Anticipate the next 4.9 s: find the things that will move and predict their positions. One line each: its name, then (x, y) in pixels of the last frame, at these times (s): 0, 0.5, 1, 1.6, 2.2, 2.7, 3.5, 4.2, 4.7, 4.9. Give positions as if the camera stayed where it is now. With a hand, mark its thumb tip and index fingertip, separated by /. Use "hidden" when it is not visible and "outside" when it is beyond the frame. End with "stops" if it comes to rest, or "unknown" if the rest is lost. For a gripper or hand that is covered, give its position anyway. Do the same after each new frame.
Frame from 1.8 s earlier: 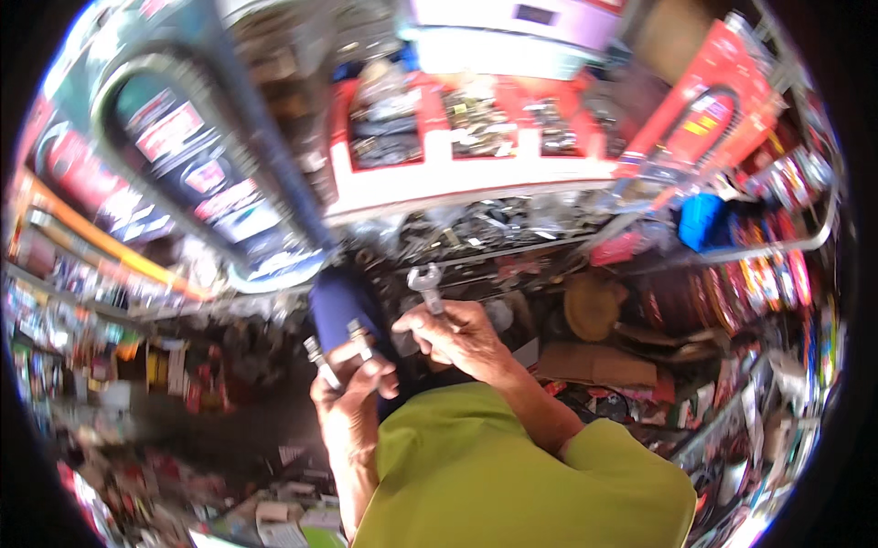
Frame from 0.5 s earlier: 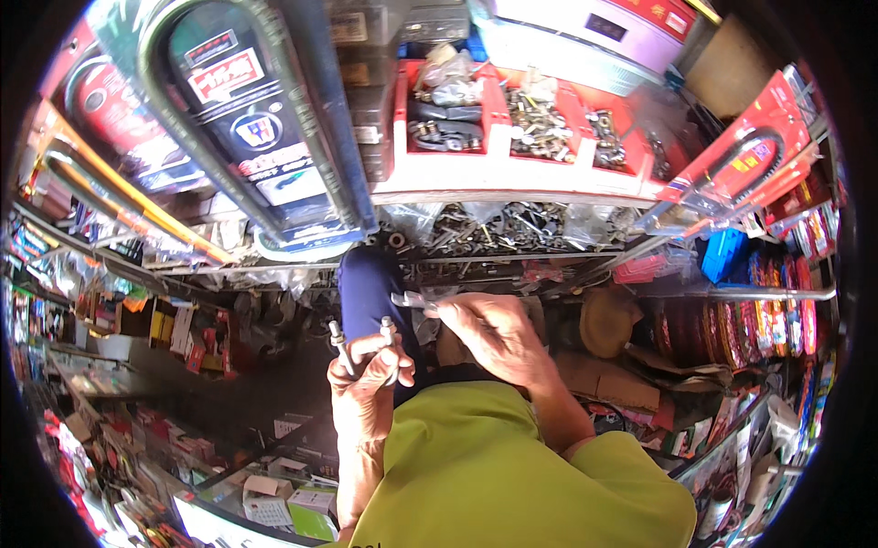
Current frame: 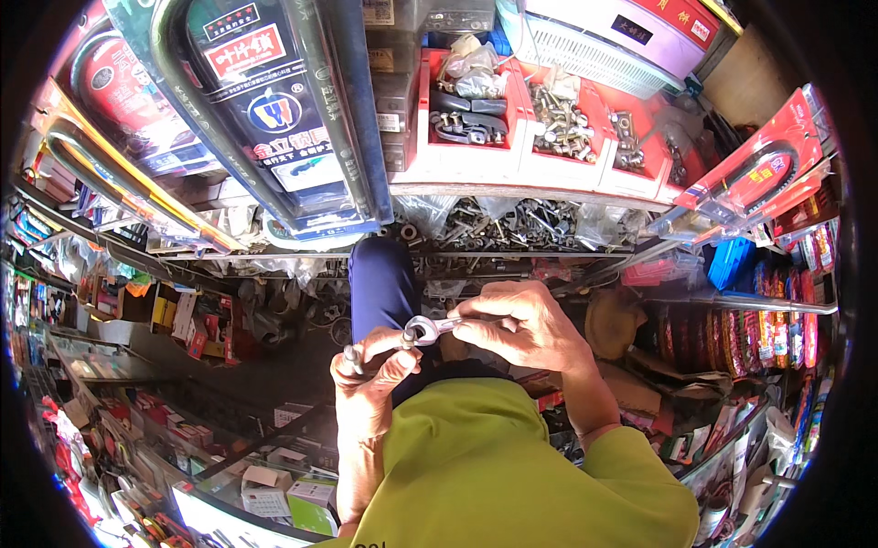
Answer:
silver double open-end wrench: (466, 325) (470, 352) (474, 379) (529, 304) (488, 318) (480, 326) (486, 348) (542, 312) (454, 338) (441, 350)
metal U-bolt with nuts: (381, 353) (385, 369) (390, 367) (378, 360) (388, 371) (381, 364) (398, 393) (370, 361) (380, 372) (384, 373)
left hand: (410, 357)/(407, 337) (421, 374)/(413, 353) (421, 361)/(416, 339) (410, 360)/(407, 338) (428, 366)/(421, 347) (419, 360)/(410, 343) (436, 388)/(422, 357) (402, 360)/(396, 341) (414, 370)/(414, 351) (420, 378)/(422, 357)
right hand: (462, 329)/(462, 318) (473, 357)/(458, 350) (471, 377)/(463, 394) (537, 288)/(518, 296) (524, 289)/(504, 293) (504, 326)/(492, 311) (515, 333)/(494, 336) (551, 303)/(532, 308) (448, 350)/(459, 330) (451, 353)/(453, 331)

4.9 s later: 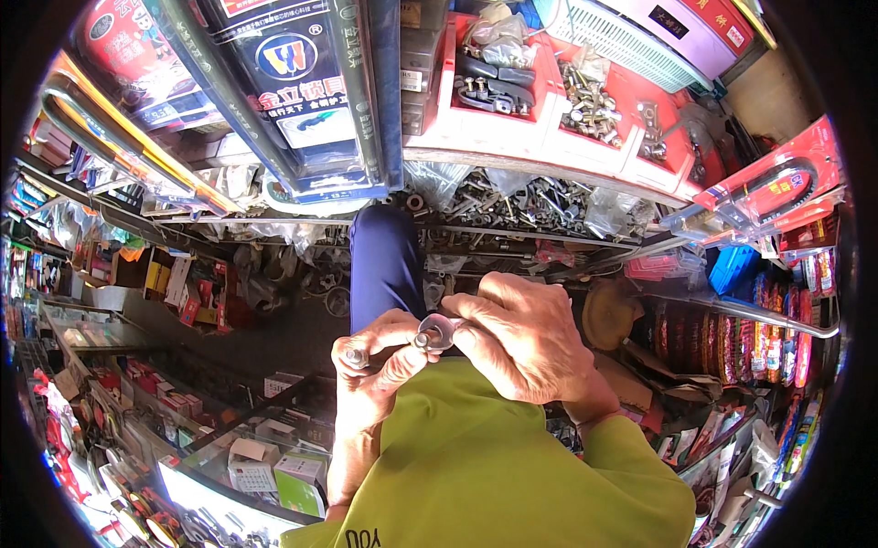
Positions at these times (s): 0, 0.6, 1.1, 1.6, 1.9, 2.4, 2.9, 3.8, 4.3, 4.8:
silver double open-end wrench: (450, 330) (452, 339) (472, 366) (451, 342) (447, 346) (455, 364) (453, 346) (461, 317) (462, 303) (542, 260)
metal U-bolt with nuts: (387, 352) (406, 368) (412, 354) (394, 339) (403, 357) (419, 367) (399, 334) (409, 336) (412, 327) (401, 333)
left hand: (426, 359)/(429, 336) (442, 360)/(434, 339) (416, 338)/(419, 309) (430, 343)/(427, 328) (437, 358)/(437, 341) (445, 381)/(446, 366) (425, 329)/(427, 315) (439, 345)/(423, 313) (442, 349)/(422, 307) (431, 341)/(412, 310)
right hand: (461, 334)/(464, 310) (467, 345)/(450, 331) (457, 326)/(441, 368) (462, 334)/(447, 362) (459, 339)/(460, 372) (464, 359)/(471, 364) (444, 317)/(431, 354) (443, 339)/(462, 334) (437, 329)/(440, 325) (529, 260)/(492, 247)

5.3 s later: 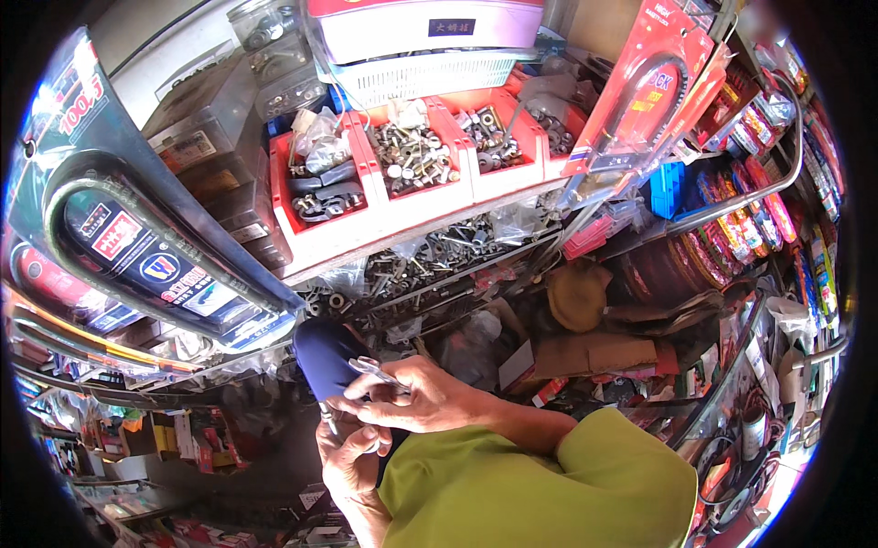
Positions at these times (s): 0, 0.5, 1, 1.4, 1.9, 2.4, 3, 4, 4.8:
silver double open-end wrench: (380, 375) (392, 374) (387, 367) (378, 370) (367, 375) (365, 376) (373, 358) hidden (375, 375)
metal U-bolt with nuts: (350, 433) (347, 431) (349, 430) (350, 425) (345, 422) (340, 419) (362, 410) (395, 419) (334, 417)
left hand: (372, 431)/(352, 406) (371, 428)/(352, 414) (376, 430)/(359, 401) (374, 432)/(357, 408) (369, 420)/(357, 402) (360, 411)/(352, 391) (344, 404)/(360, 392) (373, 410)/(390, 408) (310, 412)/(334, 410)
right hand: (361, 410)/(354, 399) (367, 410)/(365, 415) (362, 411)/(368, 411) (357, 409)/(378, 413) (353, 409)/(369, 407) (354, 406)/(362, 404) (354, 392)/(379, 392) (386, 373)/(368, 371) (355, 387)/(345, 391)

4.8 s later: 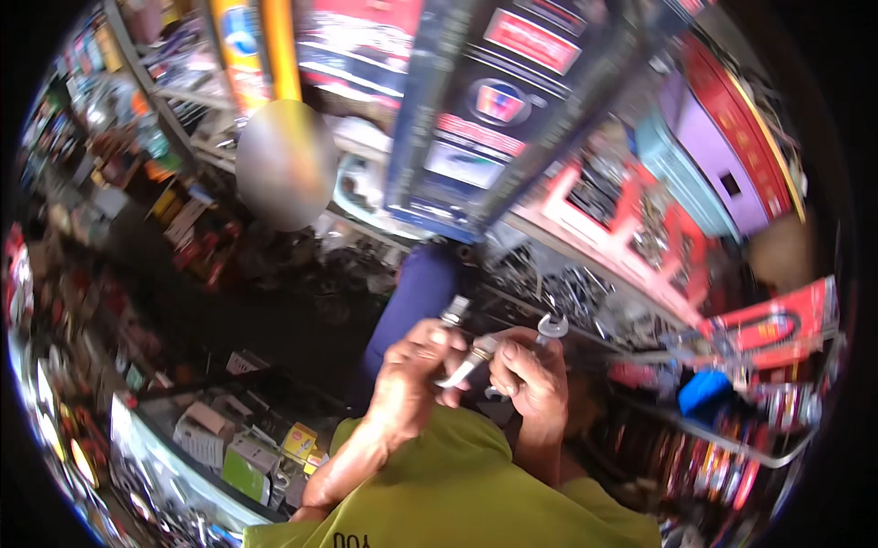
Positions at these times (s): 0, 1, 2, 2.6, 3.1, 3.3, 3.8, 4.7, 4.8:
silver double open-end wrench: (532, 351) (542, 366) (530, 367) (521, 366) (532, 367) (518, 354) (521, 348) (513, 345) (495, 345)
metal U-bolt with nuts: (456, 351) (446, 339) (435, 334) (451, 342) (454, 347) (454, 347) (457, 347) (471, 372) (473, 373)
left hand: (439, 329)/(457, 345) (468, 345)/(445, 335) (457, 342)/(432, 339) (473, 352)/(443, 355) (479, 360)/(453, 353) (478, 361)/(451, 353) (483, 369)/(472, 347) (485, 399)/(461, 392) (491, 401)/(488, 379)
right hand: (509, 345)/(485, 338) (511, 347)/(498, 323) (494, 357)/(483, 329) (489, 358)/(482, 333) (501, 347)/(496, 348) (485, 333)/(484, 337) (488, 333)/(482, 328) (470, 350)/(468, 335) (458, 358)/(457, 347)

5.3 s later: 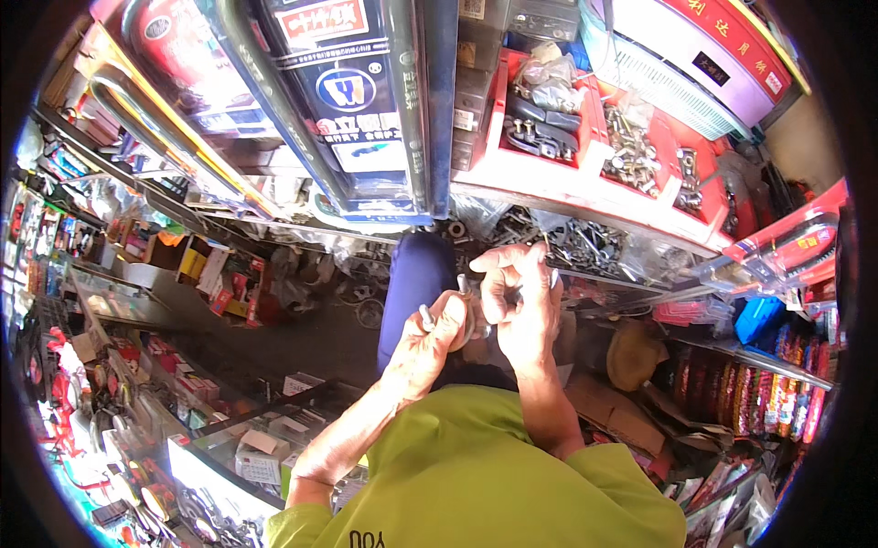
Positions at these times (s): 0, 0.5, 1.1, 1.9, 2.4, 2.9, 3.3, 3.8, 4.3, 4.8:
silver double open-end wrench: (551, 285) (485, 318) (459, 322) (471, 333) (480, 348) (480, 351) (483, 351) (484, 350) (470, 328) (520, 331)
metal U-bolt with nuts: (449, 318) (428, 330) (421, 332) (433, 338) (440, 354) (445, 352) (447, 350) (449, 351) (438, 333) (460, 374)
left hand: (464, 304)/(475, 311) (451, 324)/(450, 353) (447, 339)/(430, 353) (460, 345)/(440, 360) (473, 354)/(462, 368) (476, 355)/(463, 370) (477, 354)/(463, 371) (479, 357)/(463, 372) (457, 343)/(448, 359) (499, 369)/(487, 395)
right hand: (545, 246)/(479, 267) (500, 264)/(477, 262) (266, 454)/(273, 429) (249, 474)/(249, 455) (248, 480)/(248, 462) (246, 488)/(247, 471) (248, 486)/(250, 472) (249, 487)/(252, 473) (393, 393)/(408, 392) (514, 323)/(485, 333)

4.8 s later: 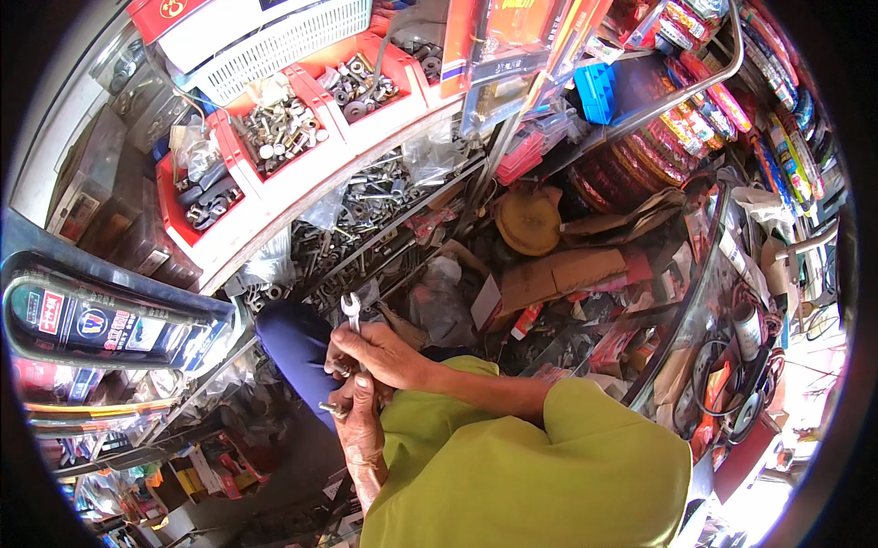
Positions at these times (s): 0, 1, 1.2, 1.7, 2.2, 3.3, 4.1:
silver double open-end wrench: (354, 329) (346, 331) (345, 339) (324, 350) (403, 187) hidden hidden
metal U-bolt with nuts: (340, 401) (326, 380) (327, 392) (319, 403) (299, 406) (335, 395) (334, 399)
left hand: (358, 374)/(382, 394) (320, 383)/(324, 373) (338, 406)/(328, 379) (336, 411)/(320, 384) (308, 413)/(301, 379) (326, 391)/(340, 385) (331, 387)/(344, 381)
right hand: (337, 332)/(335, 354) (329, 351)/(334, 354) (332, 369)/(339, 376) (317, 396)/(336, 391) (392, 182)/(419, 180) (449, 125)/(460, 126) (333, 176)/(345, 166)

